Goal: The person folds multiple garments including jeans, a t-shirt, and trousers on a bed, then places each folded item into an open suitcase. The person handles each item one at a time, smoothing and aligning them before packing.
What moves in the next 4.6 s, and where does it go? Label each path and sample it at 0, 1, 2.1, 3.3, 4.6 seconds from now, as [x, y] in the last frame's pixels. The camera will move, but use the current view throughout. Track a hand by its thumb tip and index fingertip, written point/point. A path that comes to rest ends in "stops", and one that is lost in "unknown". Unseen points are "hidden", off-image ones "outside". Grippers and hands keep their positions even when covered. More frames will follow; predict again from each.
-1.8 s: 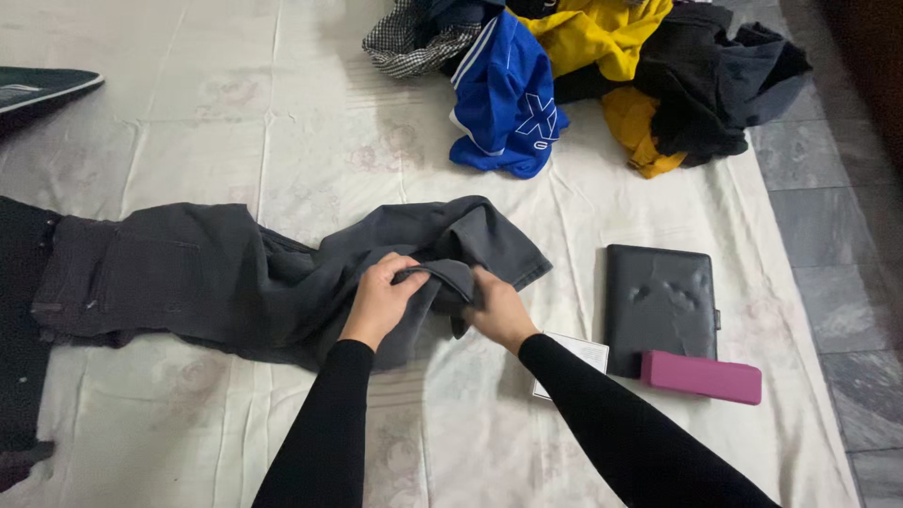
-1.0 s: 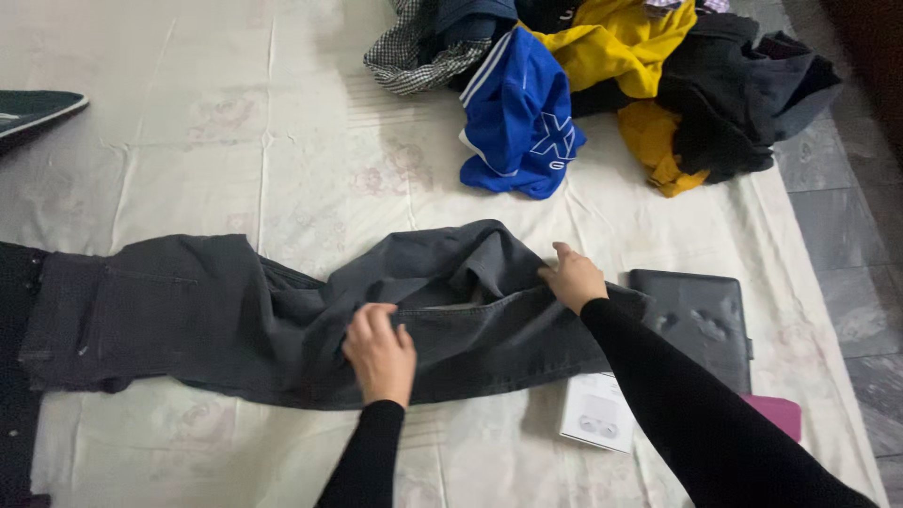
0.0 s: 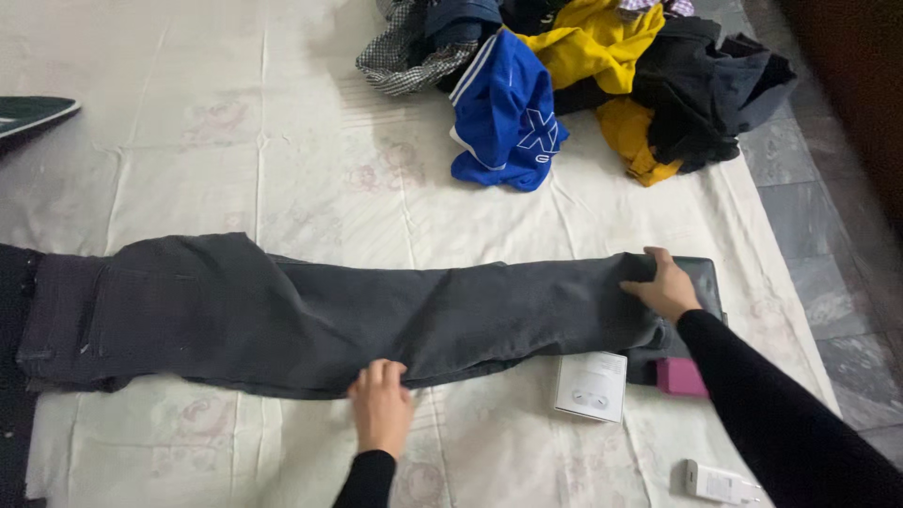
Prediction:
dark grey jeans: [346, 322] [371, 310] [333, 318] [343, 315] [319, 309]
left hand: [401, 387]/[399, 368] [438, 362]/[441, 366] [83, 363]/[80, 362] [213, 355]/[161, 299] [140, 332]/[77, 301]
right hand: [628, 283]/[655, 246] [622, 251]/[642, 212] [277, 364]/[276, 354] [329, 250]/[320, 227] [271, 324]/[281, 281]

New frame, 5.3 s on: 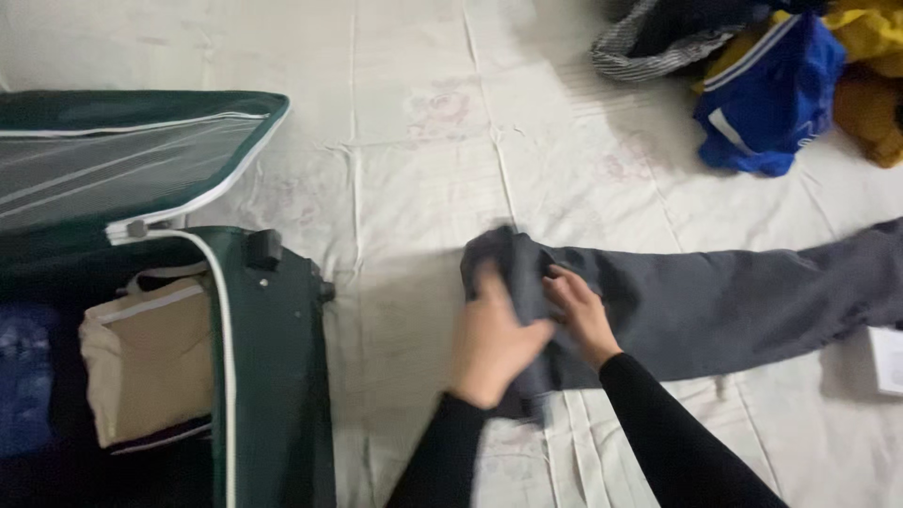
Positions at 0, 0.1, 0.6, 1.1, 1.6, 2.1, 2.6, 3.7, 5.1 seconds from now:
dark grey jeans: [656, 313] [656, 314] [684, 316] [566, 322] [563, 328] [569, 323] [567, 335] [535, 346] [479, 348]
left hand: [537, 328]/[491, 290] [597, 321]/[534, 267] [527, 321]/[490, 320] [386, 356]/[330, 344] [513, 394]/[472, 324] [603, 388]/[582, 348] [636, 397]/[615, 379] [528, 355]/[528, 352] [390, 335]/[410, 322]
right hand: [561, 285]/[555, 269] [609, 276]/[579, 287] [578, 314]/[616, 275] [511, 340]/[520, 292] [781, 301]/[811, 305] [810, 278]/[830, 277] [815, 311]/[838, 288] [621, 346]/[628, 320] [405, 381]/[414, 322]

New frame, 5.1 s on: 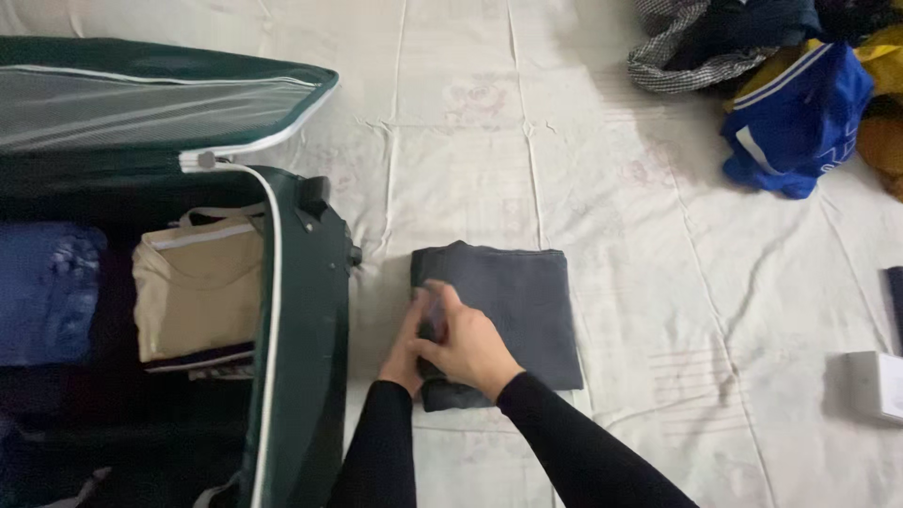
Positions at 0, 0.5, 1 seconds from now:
dark grey jeans: [498, 319] [494, 326] [528, 318]
left hand: [415, 299]/[432, 294] [428, 322]/[406, 323] [513, 311]/[487, 288]
right hand: [427, 337]/[441, 284] [468, 346]/[475, 297] [576, 272]/[567, 272]

